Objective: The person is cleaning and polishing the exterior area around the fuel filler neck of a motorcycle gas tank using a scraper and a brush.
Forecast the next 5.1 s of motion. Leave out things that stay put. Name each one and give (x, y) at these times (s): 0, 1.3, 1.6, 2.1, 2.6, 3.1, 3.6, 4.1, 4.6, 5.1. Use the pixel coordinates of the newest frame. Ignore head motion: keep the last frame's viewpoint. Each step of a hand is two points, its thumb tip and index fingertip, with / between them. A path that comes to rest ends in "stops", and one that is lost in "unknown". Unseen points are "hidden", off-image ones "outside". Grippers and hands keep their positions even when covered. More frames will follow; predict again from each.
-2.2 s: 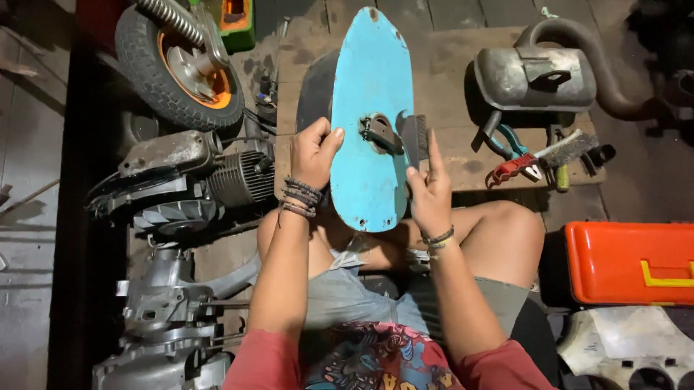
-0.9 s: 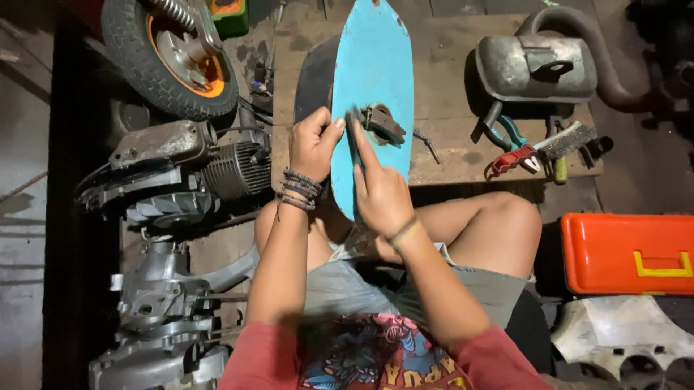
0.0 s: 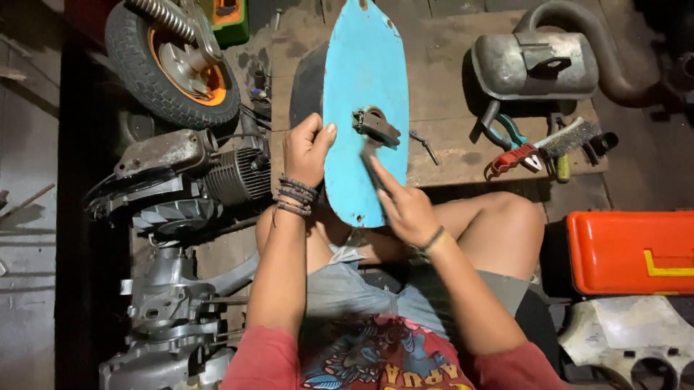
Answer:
dark folded sandpaper strip: (372, 171) (358, 100) (373, 95) (394, 91) (376, 106) (381, 104) (408, 90) (410, 81) (399, 83) (410, 63)
turquoise and black fuel tank: (359, 112) (346, 117) (349, 117) (351, 117) (349, 119) (350, 115) (350, 116) (350, 119) stops
left hand: (301, 127)/(286, 155) (322, 121)/(311, 150) (325, 129)/(313, 146) (326, 122)/(313, 149) (326, 124)/(312, 151) (325, 122)/(312, 150) (325, 122)/(312, 150) (326, 121)/(312, 150) stops
right hand: (377, 204)/(367, 167) (369, 131)/(370, 105) (393, 105)/(385, 95) (418, 99)/(414, 91) (395, 119)/(387, 107) (394, 123)/(391, 114) (419, 111)/(424, 101) (415, 104)/(424, 99) (408, 105)/(412, 101) (413, 84)/(420, 78)

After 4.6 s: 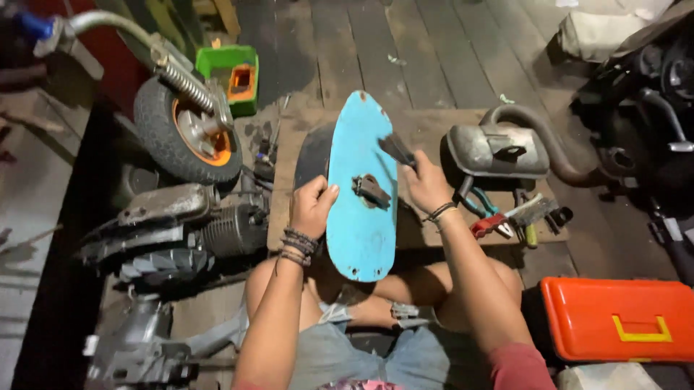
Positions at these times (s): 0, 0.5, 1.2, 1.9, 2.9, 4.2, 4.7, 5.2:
dark folded sandpaper strip: (397, 151) (406, 134) (368, 120) (403, 124) (385, 130) (399, 185) (412, 192) (416, 190)
right hand: (405, 170)/(408, 166) (409, 152)/(415, 147) (375, 140)/(378, 137) (407, 139)/(414, 134) (391, 146)/(394, 142) (402, 200)/(412, 191) (420, 206)/(426, 205) (424, 208)/(430, 210)

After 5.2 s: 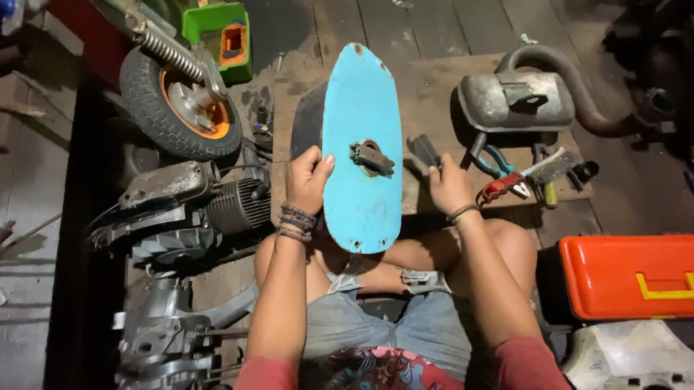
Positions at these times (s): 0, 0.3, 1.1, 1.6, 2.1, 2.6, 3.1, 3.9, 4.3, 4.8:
dark folded sandpaper strip: (424, 152) (420, 164) (415, 179) (423, 177) (427, 163) (416, 148) (409, 126) (410, 150) (419, 159) (408, 145)
right hand: (433, 171)/(440, 172) (425, 182)/(432, 181) (423, 192)/(424, 187) (431, 193)/(434, 187) (428, 181)/(441, 171) (418, 165)/(424, 158) (417, 146)/(416, 138) (413, 169)/(417, 164) (424, 177)/(432, 174) (413, 165)/(419, 164)

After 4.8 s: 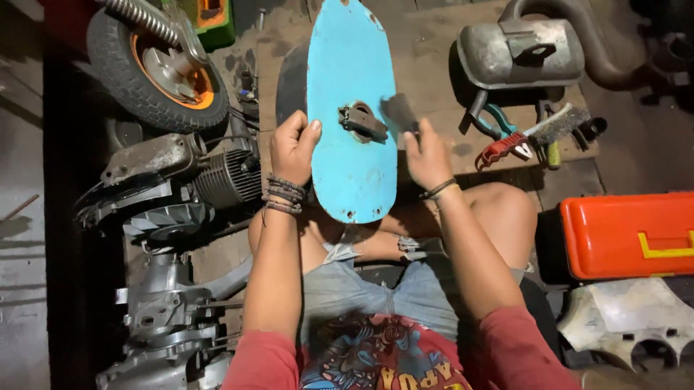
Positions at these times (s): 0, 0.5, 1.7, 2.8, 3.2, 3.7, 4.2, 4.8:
dark folded sandpaper strip: (400, 114) (390, 127) (381, 133) (372, 205) (359, 202) (355, 204) (359, 211) (357, 204)
right hand: (406, 135)/(412, 133) (396, 148)/(400, 139) (393, 153)/(395, 153) (359, 187)/(365, 193) (355, 203)/(350, 191) (347, 206)/(345, 193) (353, 213)/(348, 203) (353, 202)/(343, 193)

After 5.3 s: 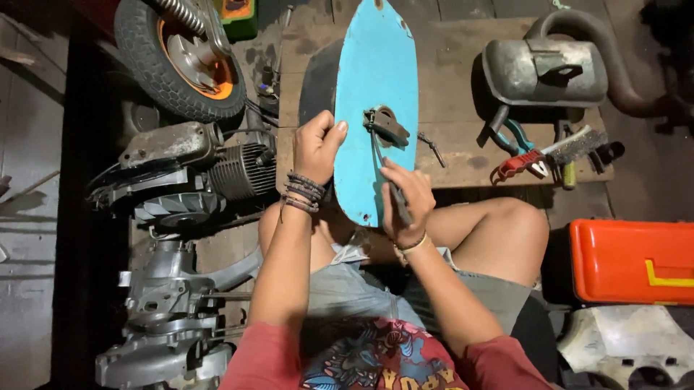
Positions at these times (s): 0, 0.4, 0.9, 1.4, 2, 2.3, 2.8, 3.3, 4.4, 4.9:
dark folded sandpaper strip: (393, 186) (388, 195) (387, 192) (390, 183) (410, 195) (391, 182) (406, 196) (395, 194) (393, 187) (387, 194)
right hand: (387, 177)/(377, 167) (382, 188)/(374, 177) (383, 190)/(378, 179) (383, 181)/(377, 170) (400, 181)/(393, 178) (386, 171)/(379, 167) (398, 183)/(391, 179) (386, 180)/(381, 177) (387, 173)/(379, 168) (381, 189)/(378, 184)

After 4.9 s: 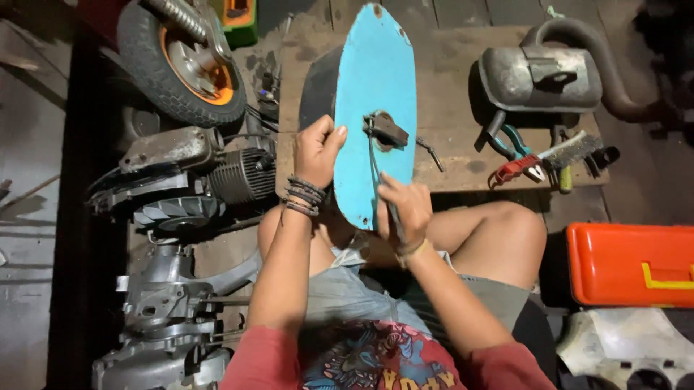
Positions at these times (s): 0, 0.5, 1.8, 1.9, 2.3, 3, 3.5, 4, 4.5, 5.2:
dark folded sandpaper strip: (386, 198) (390, 203) (400, 207) (398, 201) (430, 172) (413, 107) (398, 80) (483, 151) (402, 205) (400, 204)
turquoise and black fuel tank: (367, 116) (368, 117) (369, 120) (368, 119) (367, 120) (374, 124) (379, 126) (371, 121) stops
hinged metal fuel cap: (387, 130) (387, 130) (387, 130) (387, 130) (387, 130) (389, 118) (357, 107) (347, 106) (351, 105) (354, 106)
left hand: (343, 124)/(328, 150) (343, 122)/(327, 150) (344, 124)/(329, 152) (343, 124)/(329, 151) (344, 124)/(329, 151) (351, 132)/(336, 130) (355, 143)/(365, 126) (357, 155)/(362, 117) (357, 156)/(366, 116) (359, 156)/(369, 117)
right hand: (381, 193)/(378, 188) (384, 199)/(381, 194) (391, 200)/(389, 195) (390, 190)/(386, 185) (422, 169)/(423, 145) (393, 115)/(405, 97) (366, 103)/(374, 71) (487, 144)/(471, 135) (391, 199)/(387, 191) (392, 199)/(388, 197)

